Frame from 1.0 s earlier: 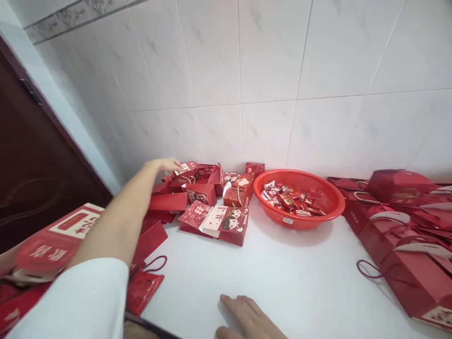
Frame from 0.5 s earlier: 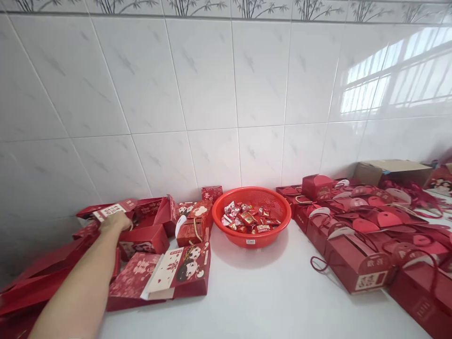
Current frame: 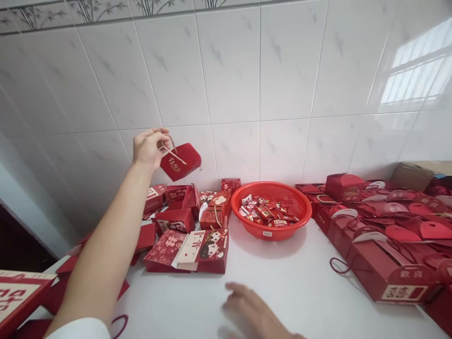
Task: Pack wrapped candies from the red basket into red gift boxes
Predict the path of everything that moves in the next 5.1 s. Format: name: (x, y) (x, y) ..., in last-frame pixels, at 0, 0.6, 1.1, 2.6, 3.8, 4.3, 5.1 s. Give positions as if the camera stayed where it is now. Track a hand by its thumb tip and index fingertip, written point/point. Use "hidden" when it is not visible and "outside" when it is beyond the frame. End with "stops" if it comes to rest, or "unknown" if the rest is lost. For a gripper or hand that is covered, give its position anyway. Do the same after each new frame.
small red gift box with rope handles: (181, 162) (259, 265) (267, 272) (275, 277) (273, 268) (272, 267) (274, 262)
left hand: (168, 139)/(166, 132) (249, 202)/(247, 193) (264, 221)/(270, 225) (265, 302)/(259, 253) (264, 294)/(270, 237) (251, 279)/(257, 232) (255, 263)/(257, 236)
right hand: outside/(221, 310) (275, 252)/(261, 234) (273, 234)/(281, 241) (308, 283)/(287, 247) (297, 287)/(278, 243) (296, 287)/(284, 248) (297, 272)/(288, 243)

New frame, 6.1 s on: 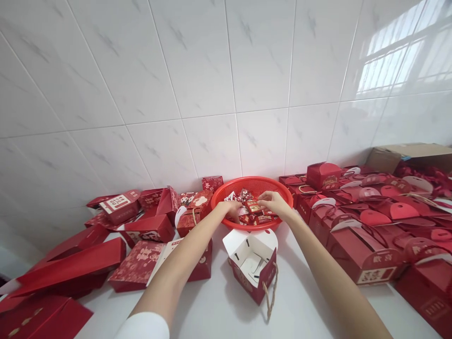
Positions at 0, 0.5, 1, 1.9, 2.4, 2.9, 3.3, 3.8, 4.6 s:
left hand: (240, 224)/(247, 211) (251, 206)/(248, 207) (254, 194)/(248, 201) (254, 199)/(254, 200) (253, 206)/(252, 196) (238, 197)/(237, 197) (240, 197)/(237, 195) (249, 199)/(248, 193) (254, 191)/(251, 189)
right hand: (257, 203)/(259, 201) (259, 201)/(259, 196) (256, 202)/(258, 197) (260, 204)/(262, 201) (254, 199)/(261, 200) (263, 191)/(268, 192) (262, 188)/(268, 191) (264, 187)/(269, 191) (267, 184)/(270, 188)

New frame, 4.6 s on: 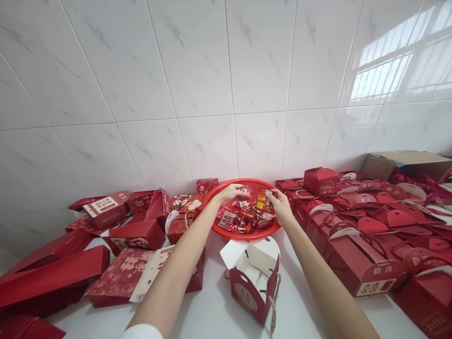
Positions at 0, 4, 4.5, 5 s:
left hand: (251, 196)/(248, 194) (263, 221)/(260, 227) (251, 213)/(255, 209) (254, 226)/(260, 225)

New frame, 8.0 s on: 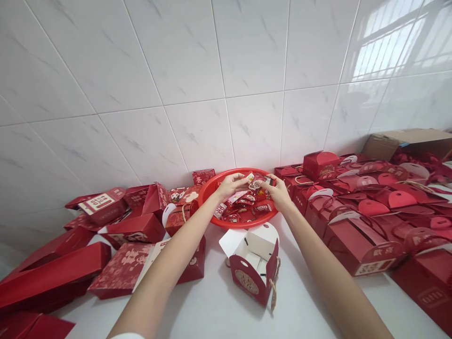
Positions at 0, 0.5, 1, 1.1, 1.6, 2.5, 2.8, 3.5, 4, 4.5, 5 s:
small red gift box with rope handles: (252, 265) (252, 265) (252, 265) (252, 265) (252, 265) (253, 276) (253, 278) (258, 279) (260, 280) stops
handful of wrapped candies: (259, 186) (258, 184) (259, 183) (258, 183) (250, 221) (254, 274) (254, 274) (254, 274) hidden hidden hidden
left hand: (251, 178)/(247, 180) (247, 211)/(252, 210) (249, 218)/(251, 212) (250, 205)/(252, 199) (235, 247)/(229, 248) (234, 287)/(233, 255) (233, 287)/(232, 257) (250, 304)/(259, 262) (252, 281)/(247, 281) (255, 282)/(254, 258) (256, 285)/(254, 265)
right hand: (257, 180)/(260, 178) (259, 178)/(264, 177) (259, 178)/(264, 177) (258, 178)/(263, 177) (245, 219)/(250, 213) (238, 249)/(239, 245) (245, 259)/(241, 266) (284, 260)/(272, 238) (259, 277)/(260, 247) (262, 271)/(267, 256) (284, 287)/(286, 282)

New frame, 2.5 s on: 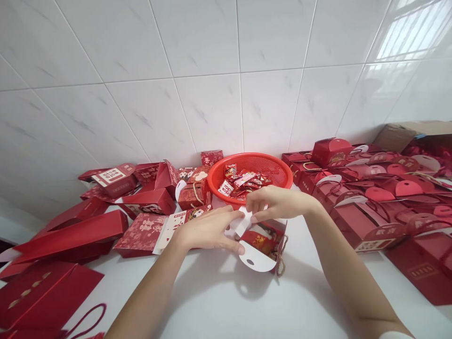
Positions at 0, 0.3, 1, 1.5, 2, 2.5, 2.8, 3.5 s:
small red gift box with rope handles: (261, 245) (262, 246) (267, 246) (267, 248) (269, 248) (269, 247) (270, 247) (271, 256)
left hand: (246, 251)/(243, 227) (245, 252)/(242, 229) (262, 263)/(269, 232) (263, 247)/(257, 247) (265, 248)/(263, 231) (266, 251)/(262, 236) (267, 250)/(262, 236) (280, 282)/(285, 202)
right hand: (251, 221)/(251, 217) (257, 229)/(253, 235) (294, 231)/(283, 213) (267, 245)/(268, 222) (273, 239)/(277, 228) (292, 253)/(292, 251) (312, 255)/(294, 247) (259, 228)/(263, 218)

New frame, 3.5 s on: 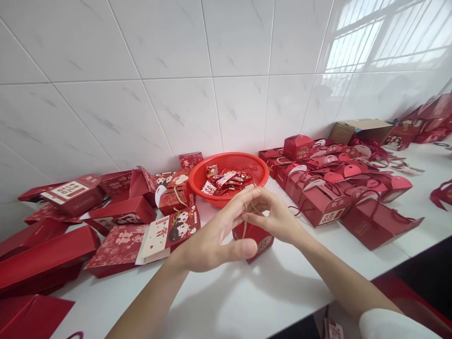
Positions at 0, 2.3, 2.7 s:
left hand: (260, 246)/(261, 189) (153, 180)/(151, 172) (128, 195)/(129, 189)
right hand: (242, 216)/(245, 206) (314, 190)/(313, 184) (229, 282)/(229, 284)

